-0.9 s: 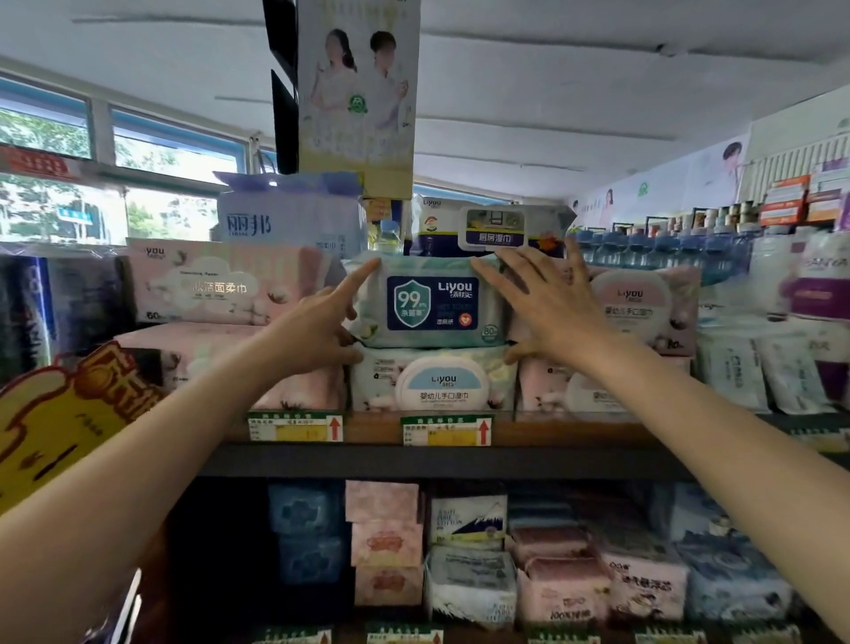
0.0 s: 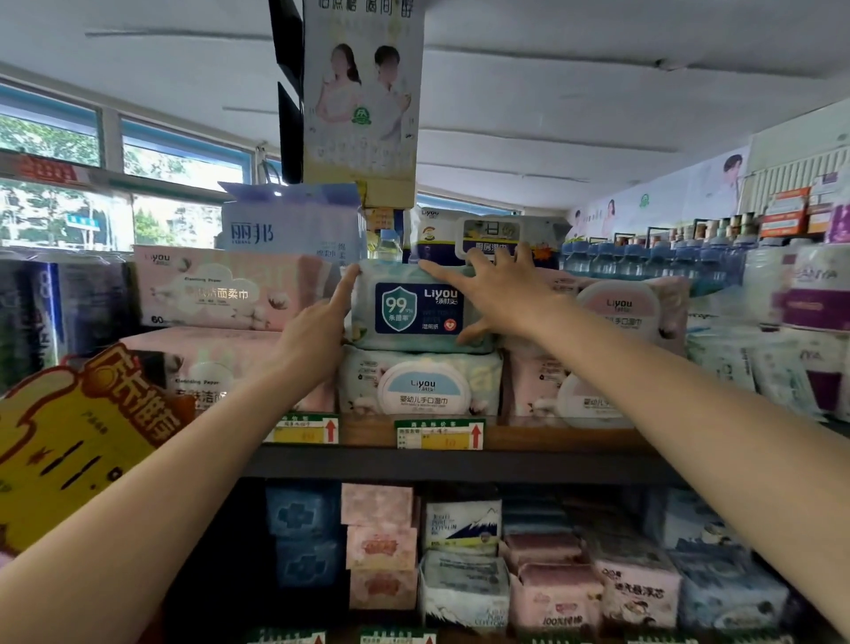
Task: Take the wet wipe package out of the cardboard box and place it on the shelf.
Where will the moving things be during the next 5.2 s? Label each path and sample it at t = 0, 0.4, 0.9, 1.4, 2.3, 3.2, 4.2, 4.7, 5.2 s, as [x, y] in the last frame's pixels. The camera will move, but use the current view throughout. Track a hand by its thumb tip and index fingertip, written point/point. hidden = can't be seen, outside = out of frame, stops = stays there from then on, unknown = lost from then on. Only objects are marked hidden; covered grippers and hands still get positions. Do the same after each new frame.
white and navy kitchen wipe package: [487, 238] [487, 238] [487, 238] [487, 238] [496, 242] [478, 251] [475, 245] [465, 239] [465, 239]
left hand: [336, 338]/[350, 257] [344, 345]/[350, 263] [372, 338]/[350, 257] [562, 330]/[567, 262] [453, 227]/[464, 189] [416, 205]/[414, 207] [428, 219]/[444, 202] [574, 239]/[588, 219] [741, 380]/[770, 365]
right hand: [448, 339]/[422, 250] [443, 340]/[420, 255] [461, 339]/[448, 257] [624, 273]/[628, 251] [541, 215]/[542, 214] [564, 223]/[555, 220] [560, 225]/[535, 202] [703, 259]/[668, 241] outside/[819, 404]

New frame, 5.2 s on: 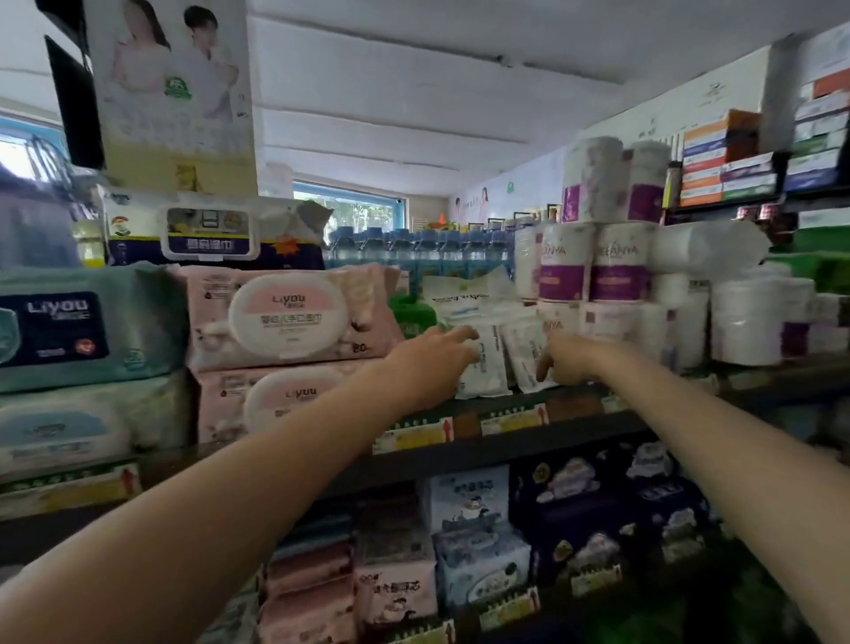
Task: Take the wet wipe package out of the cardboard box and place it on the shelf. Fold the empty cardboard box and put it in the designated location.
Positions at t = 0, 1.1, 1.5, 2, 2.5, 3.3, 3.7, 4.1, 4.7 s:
left hand: [450, 364]/[482, 345] [529, 366]/[537, 361] [629, 638]/[651, 614] unknown
right hand: [556, 368]/[542, 373] [576, 349]/[537, 356] outside/[665, 624] unknown

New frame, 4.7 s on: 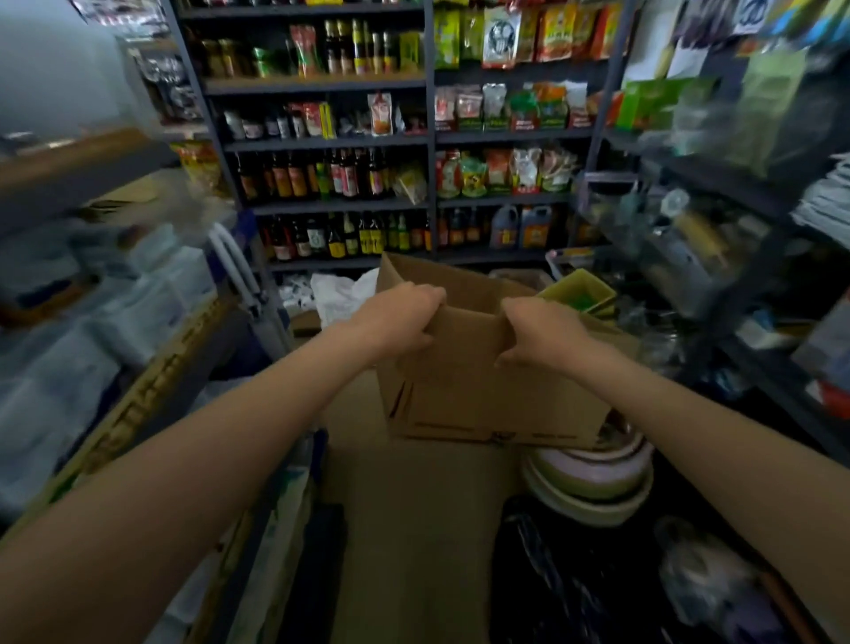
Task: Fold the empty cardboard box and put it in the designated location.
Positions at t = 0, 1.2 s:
brown cardboard box: [494, 356] [514, 220]
left hand: [434, 332]/[439, 317] [489, 234]/[496, 239]
right hand: [491, 361]/[508, 329] [517, 239]/[519, 237]

